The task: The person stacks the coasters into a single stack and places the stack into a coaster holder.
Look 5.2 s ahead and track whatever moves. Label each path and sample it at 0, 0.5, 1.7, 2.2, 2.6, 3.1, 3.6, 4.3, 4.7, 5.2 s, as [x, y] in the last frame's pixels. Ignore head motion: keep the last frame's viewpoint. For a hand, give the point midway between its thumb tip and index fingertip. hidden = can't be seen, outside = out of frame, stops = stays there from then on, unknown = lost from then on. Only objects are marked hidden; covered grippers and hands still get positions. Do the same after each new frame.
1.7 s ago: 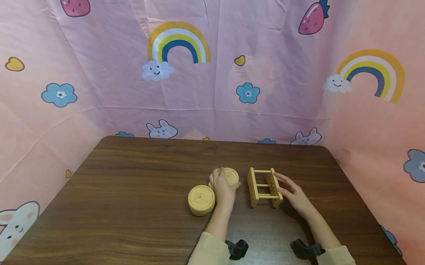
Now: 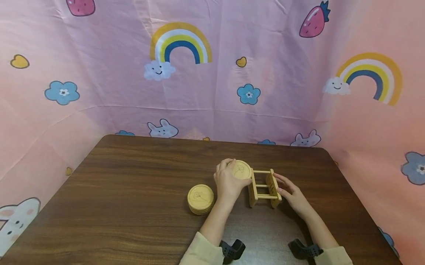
round wooden coaster: [241, 171] [242, 173] [224, 185] [209, 187] [199, 189] [200, 195] stops
left hand: [237, 169] [238, 171] [222, 186] [208, 187] [198, 189] [198, 195] stops

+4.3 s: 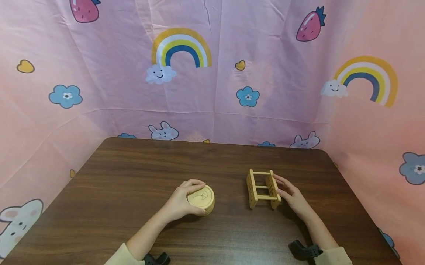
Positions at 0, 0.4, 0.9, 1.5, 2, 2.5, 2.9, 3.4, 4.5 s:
left hand: [199, 197] [199, 197] [200, 197] [198, 193] [187, 191] [186, 191] [184, 191] [185, 191] [191, 190]
right hand: [268, 182] [267, 181] [268, 181] [274, 178] [277, 174] [266, 179] [246, 193] [225, 202] [204, 203]

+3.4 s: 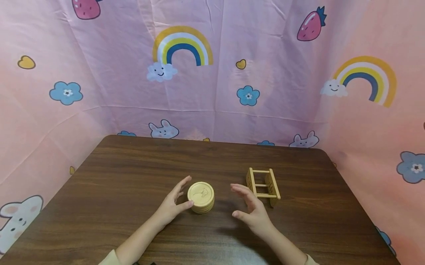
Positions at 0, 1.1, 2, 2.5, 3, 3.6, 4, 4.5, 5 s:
stack of round wooden coasters: [201, 198] [201, 198] [201, 197] [201, 197] [202, 198] [200, 194] [204, 190] [210, 183] [213, 180]
left hand: [185, 188] [191, 188] [198, 189] [198, 190] [198, 190] [194, 186] [193, 182] [198, 175] [200, 172]
right hand: [226, 200] [204, 200] [201, 202] [200, 201] [200, 201] [201, 195] [202, 191] [206, 182] [207, 179]

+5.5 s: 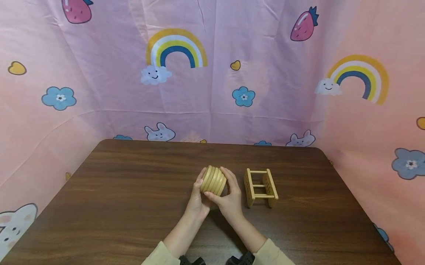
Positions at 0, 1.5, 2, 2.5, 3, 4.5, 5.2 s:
stack of round wooden coasters: [213, 181] [217, 178] [223, 177] [230, 176] [234, 176] [257, 176] [265, 174]
left hand: [199, 172] [204, 168] [214, 170] [220, 170] [226, 170] [250, 171] [258, 169]
right hand: [206, 180] [208, 177] [213, 178] [220, 178] [224, 178] [246, 180] [256, 178]

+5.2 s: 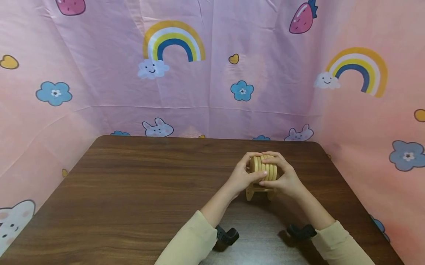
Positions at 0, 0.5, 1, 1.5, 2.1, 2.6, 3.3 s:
stack of round wooden coasters: [264, 169] [265, 168] [264, 167] [263, 170] [263, 173] [262, 175] [262, 177]

